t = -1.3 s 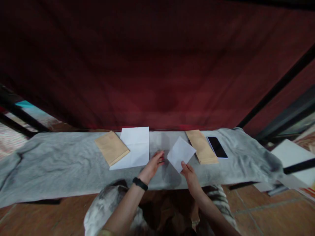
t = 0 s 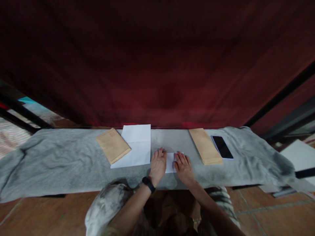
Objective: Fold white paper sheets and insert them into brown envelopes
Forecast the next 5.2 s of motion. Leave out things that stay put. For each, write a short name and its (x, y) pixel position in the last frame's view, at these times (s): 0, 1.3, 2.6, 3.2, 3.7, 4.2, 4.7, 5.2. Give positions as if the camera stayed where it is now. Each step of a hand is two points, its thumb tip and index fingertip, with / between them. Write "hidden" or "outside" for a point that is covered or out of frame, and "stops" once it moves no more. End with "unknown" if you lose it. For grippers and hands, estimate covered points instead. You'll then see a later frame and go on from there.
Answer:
brown paper envelope: (113, 146) (111, 145) (159, 174) (163, 169) (163, 169) (163, 169) (171, 172) (170, 175)
left hand: (166, 160)/(168, 153) (118, 158)/(123, 154) (169, 192)/(171, 159) (171, 189)/(173, 158) (170, 184)/(174, 159) (173, 184)/(177, 160) (171, 190)/(175, 161) (173, 190)/(179, 166)
right hand: (177, 163)/(175, 155) (172, 168)/(176, 156) (178, 171)/(174, 168) (180, 166)/(177, 164) (186, 167)/(181, 167) (182, 169)/(180, 166) (187, 166)/(182, 170) (187, 167)/(182, 168)

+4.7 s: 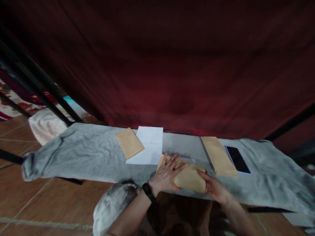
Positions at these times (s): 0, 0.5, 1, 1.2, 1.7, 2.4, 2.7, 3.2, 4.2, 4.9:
folded white paper: (188, 161) (188, 161) (188, 167) (188, 167) (206, 158) (202, 163) (203, 162) (200, 160) (203, 155) hidden
brown paper envelope: (182, 174) (182, 177) (156, 160) (154, 161) (155, 164) (158, 164) (158, 164) (163, 164) (170, 162) (185, 153)
left hand: (180, 194)/(187, 165) (182, 194)/(190, 170) (157, 170)/(161, 148) (154, 174)/(158, 151) (154, 176)/(159, 153) (158, 178)/(162, 154) (158, 178)/(163, 154) (163, 178)/(167, 154) (168, 176)/(172, 152) (183, 166)/(180, 161)
right hand: (199, 171)/(193, 175) (199, 173)/(193, 173) (194, 168)/(196, 167) (191, 170)/(194, 168) (207, 162)/(210, 166) (201, 166)/(199, 164) (200, 164)/(198, 163) (193, 161)/(192, 162) (188, 163)/(189, 153) (195, 164)/(194, 161)

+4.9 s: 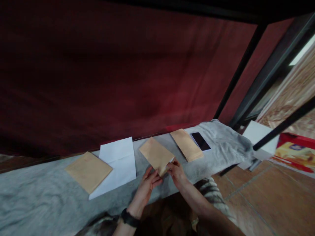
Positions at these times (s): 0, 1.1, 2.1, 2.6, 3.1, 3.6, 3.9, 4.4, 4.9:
left hand: (157, 171)/(155, 166) (149, 175)/(146, 167) (162, 159)/(162, 151) (164, 179)/(165, 167) (158, 183)/(163, 178) (156, 183)/(162, 177) (156, 183)/(162, 174) (157, 182)/(162, 177) (157, 181)/(162, 178)
right hand: (167, 164)/(167, 161) (169, 175)/(164, 171) (170, 178)/(163, 172) (169, 176)/(164, 172) (170, 175)/(164, 172) (158, 162)/(153, 156) (154, 154)/(151, 146) (151, 155)/(148, 147) (153, 163)/(149, 155)

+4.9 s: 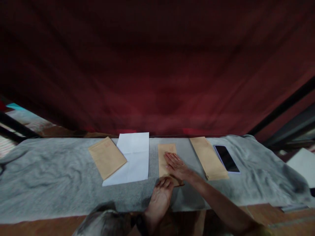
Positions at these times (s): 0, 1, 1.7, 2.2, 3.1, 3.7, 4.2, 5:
left hand: (168, 189)/(174, 188) (175, 168)/(177, 161) (177, 179)/(178, 170) (168, 185)/(176, 178) (173, 177)/(173, 167) (163, 182)/(161, 168) unknown
right hand: (167, 167)/(164, 157) (181, 190)/(174, 185) (180, 186)/(175, 183) (181, 191)/(174, 184) (175, 199)/(171, 187) (176, 198)/(172, 187) (175, 190)/(172, 179) (184, 188)/(175, 188)

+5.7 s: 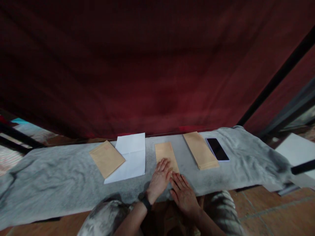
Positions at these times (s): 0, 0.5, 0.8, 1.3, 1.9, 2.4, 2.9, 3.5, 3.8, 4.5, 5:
left hand: (169, 171)/(171, 163) (171, 154)/(170, 146) (171, 159)/(170, 151) (170, 180)/(172, 169) (170, 183)/(173, 172) (172, 170)/(171, 160) (172, 155)/(171, 147) (171, 189)/(173, 176) (172, 199)/(172, 181) (174, 199)/(172, 181) (171, 183)/(173, 172)
right hand: (172, 190)/(169, 179) (172, 190)/(168, 179) (172, 190)/(169, 179) (172, 191)/(170, 181) (177, 189)/(173, 178) (176, 190)/(172, 178) (176, 189)/(172, 178) (175, 189)/(172, 179) (176, 190)/(172, 179) stops

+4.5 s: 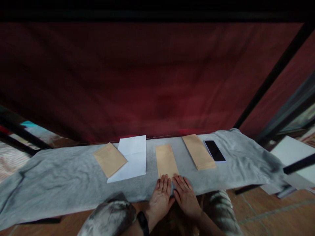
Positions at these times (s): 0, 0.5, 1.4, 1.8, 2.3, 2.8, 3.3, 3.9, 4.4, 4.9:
left hand: (174, 198)/(171, 181) (170, 183)/(173, 172) (173, 157)/(170, 149) (172, 160)/(170, 151) (170, 158)/(168, 151) (169, 173)/(167, 162) (174, 187)/(174, 173) (180, 202)/(180, 178) (180, 204)/(179, 178) (175, 203)/(178, 182)
right hand: (176, 191)/(172, 180) (177, 191)/(172, 180) (178, 190)/(172, 179) (178, 190)/(172, 179) (178, 190)/(172, 179) (177, 190)/(172, 180) (172, 171)/(167, 165) (165, 156)/(164, 149) (161, 161)/(159, 154) (172, 174)/(168, 164)

